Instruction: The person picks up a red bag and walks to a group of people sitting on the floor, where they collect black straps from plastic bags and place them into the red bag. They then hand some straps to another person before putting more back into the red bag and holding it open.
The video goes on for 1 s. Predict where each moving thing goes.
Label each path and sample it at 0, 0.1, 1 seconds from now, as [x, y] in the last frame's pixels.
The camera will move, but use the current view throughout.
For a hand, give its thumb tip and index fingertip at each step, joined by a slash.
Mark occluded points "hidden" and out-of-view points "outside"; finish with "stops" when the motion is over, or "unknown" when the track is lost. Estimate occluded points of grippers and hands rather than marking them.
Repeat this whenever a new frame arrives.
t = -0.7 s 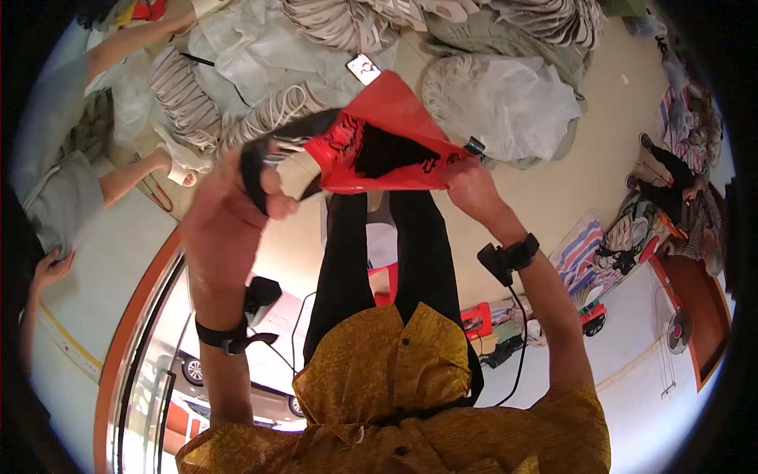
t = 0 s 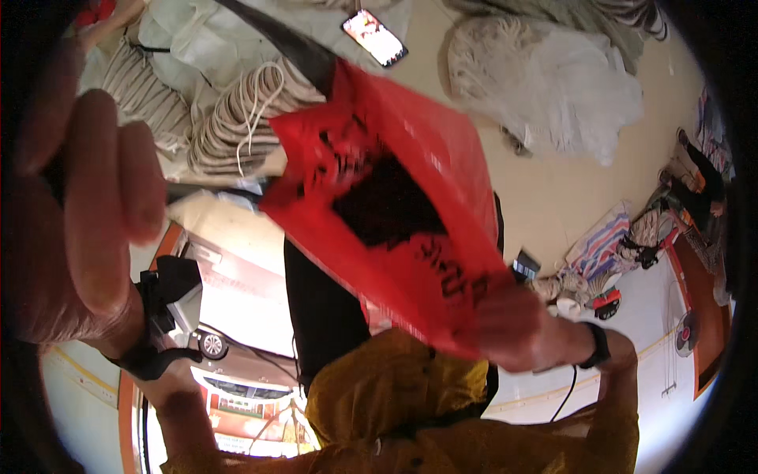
red plastic bag with black handles: [391, 207] [374, 174] [359, 72]
right hand: [485, 350]/[489, 342] [477, 346]/[474, 335] [417, 241]/[417, 253]

